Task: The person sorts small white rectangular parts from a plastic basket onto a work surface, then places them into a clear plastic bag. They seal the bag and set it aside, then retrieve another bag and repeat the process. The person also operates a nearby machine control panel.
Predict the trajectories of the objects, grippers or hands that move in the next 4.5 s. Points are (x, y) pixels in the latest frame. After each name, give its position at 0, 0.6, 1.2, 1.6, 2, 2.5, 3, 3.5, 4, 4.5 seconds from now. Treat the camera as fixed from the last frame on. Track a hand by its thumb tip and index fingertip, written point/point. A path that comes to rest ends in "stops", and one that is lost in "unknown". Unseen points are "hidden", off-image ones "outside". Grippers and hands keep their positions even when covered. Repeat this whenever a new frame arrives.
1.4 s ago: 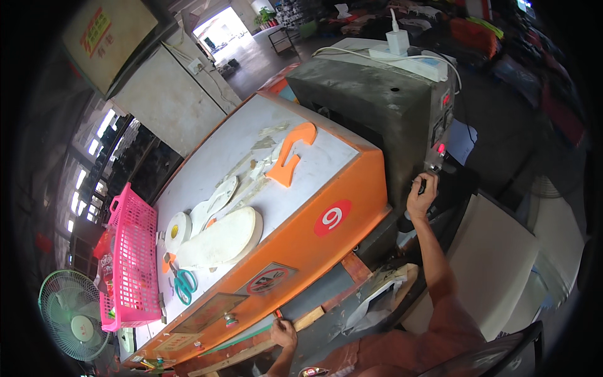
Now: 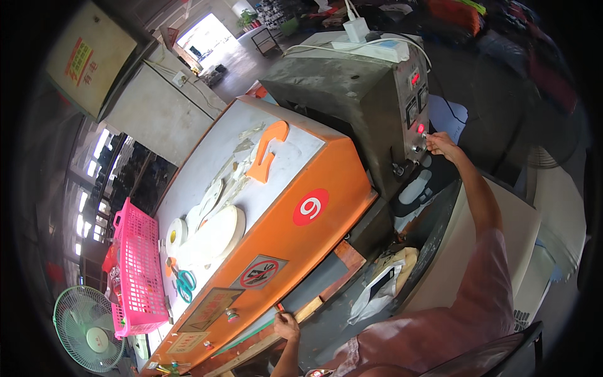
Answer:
wooden sliding tray with white board: (264, 322) (264, 324) (265, 328) (270, 321) (268, 314) (259, 313) (256, 316) (256, 316) (258, 311) (254, 314)
left hand: (282, 313)/(284, 315) (282, 313)/(284, 315) (284, 314)/(284, 313) (289, 310)/(289, 310) (281, 316)/(279, 313) (274, 316)/(274, 316) (271, 319)/(269, 319) stops
right hand: (425, 134)/(427, 143) (426, 136)/(429, 141) (412, 227)/(411, 228) (374, 286)/(373, 286) (379, 286)/(380, 287) (421, 159)/(424, 152) (407, 105)/(414, 88) (410, 103)/(411, 85) stops

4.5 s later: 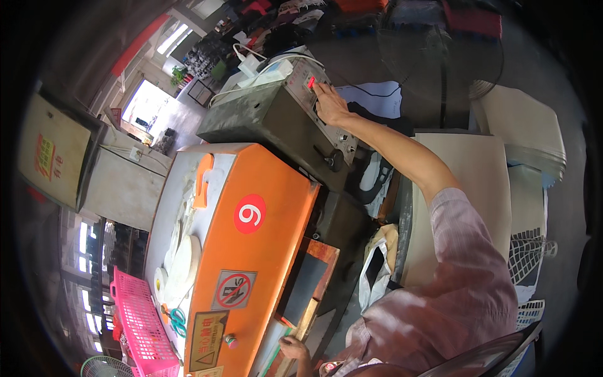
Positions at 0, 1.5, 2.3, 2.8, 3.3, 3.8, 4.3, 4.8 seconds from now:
wooden sliding tray with white board: (273, 343) (297, 364) outside outside stops
blue patterned oval mold piece: hidden (266, 372) (290, 344) (342, 266) hidden hidden hidden hidden
left hand: (285, 337)/(284, 338) outside outside outside outside outside stops
right hand: (319, 102)/(315, 83) (290, 370)/(281, 360) (297, 348)/(291, 338) (342, 272)/(344, 255) outside outside outside outside

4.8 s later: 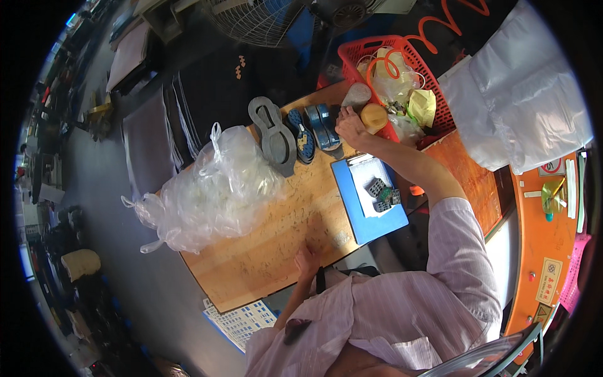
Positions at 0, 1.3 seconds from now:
right hand: (343, 127)/(344, 122) (351, 97)/(347, 80)

